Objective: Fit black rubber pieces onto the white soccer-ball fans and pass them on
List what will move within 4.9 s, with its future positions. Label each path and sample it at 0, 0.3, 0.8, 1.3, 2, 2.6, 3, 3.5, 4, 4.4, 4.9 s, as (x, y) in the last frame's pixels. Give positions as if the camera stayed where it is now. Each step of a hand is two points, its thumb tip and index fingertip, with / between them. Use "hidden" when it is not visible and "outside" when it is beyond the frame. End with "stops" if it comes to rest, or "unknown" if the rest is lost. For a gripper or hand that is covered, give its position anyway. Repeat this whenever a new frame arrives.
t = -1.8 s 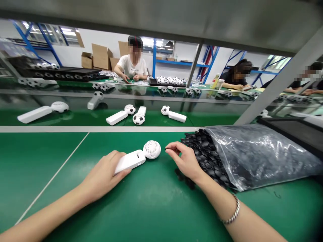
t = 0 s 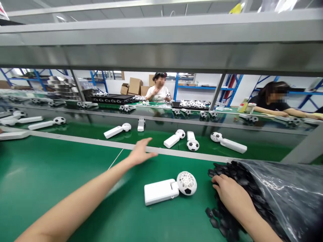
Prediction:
white soccer-ball fan: (170, 189) (170, 189) (170, 189) (170, 189) (175, 182) (173, 178) (172, 177) (172, 176) (172, 177) (172, 177) (175, 179)
white soccer-ball fan: (118, 130) (124, 129) (122, 140) (119, 158) (114, 162) stops
black rubber piece: (188, 192) (188, 192) (188, 192) (188, 192) (182, 194) (179, 188) (178, 189) (179, 188) (179, 188) (179, 188) (181, 191)
black rubber piece: hidden hidden hidden hidden (205, 182) (203, 183) (191, 194) (193, 195) (194, 192) (191, 192) (192, 195)
left hand: (156, 155)/(151, 139) (124, 133)/(113, 130) unknown
right hand: (217, 184)/(214, 185) (222, 185)/(217, 185) (218, 181)/(213, 177) (209, 186)/(206, 183) (208, 185)/(204, 183) (205, 186)/(204, 185) (194, 194)/(196, 194) (196, 197)/(195, 195) (199, 193)/(198, 195) (196, 194)/(196, 192) (209, 178)/(209, 179)

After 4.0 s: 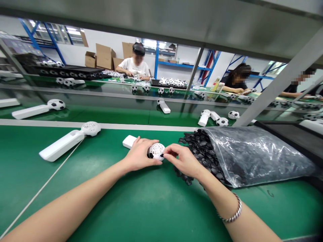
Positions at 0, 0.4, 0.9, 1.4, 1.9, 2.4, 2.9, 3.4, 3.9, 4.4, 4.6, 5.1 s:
white soccer-ball fan: (145, 148) (145, 148) (148, 149) (154, 145) (157, 147) (158, 146) (158, 146) (161, 146) (163, 149) stops
black rubber piece: (162, 155) (159, 156) (161, 159) (153, 159) (148, 157) (150, 158) hidden hidden hidden hidden hidden hidden
black rubber piece: hidden hidden hidden hidden (162, 156) (159, 160) (159, 159) (155, 156) (150, 155) stops
black rubber piece: hidden hidden hidden hidden hidden hidden hidden hidden (168, 150) (162, 154) (161, 156) (159, 158)
left hand: (162, 164)/(159, 142) (163, 162)/(160, 145) (164, 166)/(161, 146) (162, 165)/(164, 148) (157, 167)/(165, 150) (161, 166)/(167, 150) (160, 165)/(165, 146) (160, 163)/(162, 146) (155, 161)/(160, 145) (155, 161)/(161, 146) (155, 161)/(161, 146) (160, 160)/(162, 147)
right hand: (166, 155)/(165, 157) (163, 157)/(164, 155) (176, 144)/(177, 144) (179, 152)/(177, 154) (166, 155)/(163, 155) (162, 160)/(161, 160) (160, 159)/(165, 157) (185, 147)/(184, 149) (170, 150)/(167, 149) (166, 155)/(161, 155) (164, 157)/(160, 157) (162, 157)/(160, 157)

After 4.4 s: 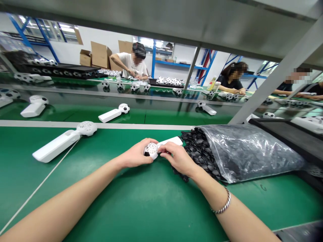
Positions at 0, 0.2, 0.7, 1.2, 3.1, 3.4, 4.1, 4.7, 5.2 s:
white soccer-ball fan: (161, 147) (161, 147) (162, 147) (163, 146) (130, 108) stops
white soccer-ball fan: (66, 141) (66, 141) (66, 141) (66, 141) (66, 141) (66, 141) (117, 147) (146, 150) (146, 151)
right hand: (163, 154)/(158, 153) (161, 156)/(157, 156) (159, 155)/(157, 156) (159, 155)/(160, 155) (182, 146)/(185, 145) (183, 147)/(183, 149) (183, 149)/(183, 149) (175, 148)/(171, 147) (168, 144)/(165, 143)

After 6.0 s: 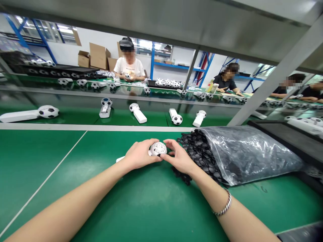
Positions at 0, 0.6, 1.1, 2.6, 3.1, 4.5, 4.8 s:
white soccer-ball fan: (147, 153) (148, 154) (148, 146) (149, 145) (151, 145) (156, 145) (157, 145)
black rubber piece: (159, 155) (160, 156) (152, 155) (151, 153) hidden hidden hidden
black rubber piece: hidden hidden (172, 149) (159, 156) (159, 157) (152, 156) (153, 157)
black rubber piece: hidden hidden hidden hidden hidden (167, 152) (164, 158)
left hand: (161, 158)/(160, 142) (157, 160)/(158, 145) (147, 148)/(162, 143) (161, 161)/(161, 144) stops
right hand: (162, 156)/(163, 144) (174, 145)/(175, 144) (172, 151)/(171, 149) (160, 157)/(162, 147) (184, 147)/(183, 145) (170, 151)/(166, 151) (167, 157)/(165, 158)

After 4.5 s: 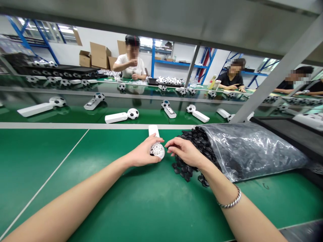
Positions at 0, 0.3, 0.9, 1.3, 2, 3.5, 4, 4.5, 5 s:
white soccer-ball fan: (156, 143) (156, 142) (156, 142) (156, 142) (159, 143) (163, 143) stops
black rubber piece: (167, 149) (164, 155) (162, 154) (162, 154) (158, 157) (151, 152) (151, 153) hidden hidden
right hand: (170, 148)/(166, 148) (166, 154)/(165, 154) (163, 153)/(167, 153) (163, 155)/(167, 154) (181, 146)/(179, 145) (166, 150)/(165, 150) (164, 151)/(164, 150) (162, 150)/(163, 151) (161, 151)/(164, 150)

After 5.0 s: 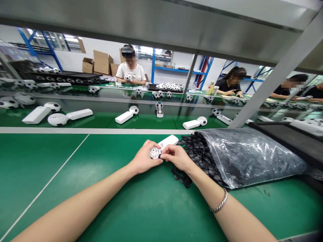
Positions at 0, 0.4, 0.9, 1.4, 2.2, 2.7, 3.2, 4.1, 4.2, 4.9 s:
white soccer-ball fan: (163, 147) (164, 147) (140, 123) (110, 112) (155, 118) stops
white soccer-ball fan: (70, 117) (70, 117) (70, 117) (70, 117) hidden hidden (168, 148) (142, 159) (143, 159) (147, 162)
left hand: (162, 160)/(161, 149) (161, 157)/(161, 150) (141, 134)/(140, 127) (118, 118)/(115, 115) unknown
right hand: (161, 156)/(163, 156) (160, 155)/(163, 154) (173, 150)/(174, 146) (180, 151)/(177, 151) (184, 151)/(180, 149) (183, 153)/(179, 146) (175, 145)/(173, 145) (161, 159)/(161, 159) (161, 159)/(162, 158) (174, 147)/(174, 148)

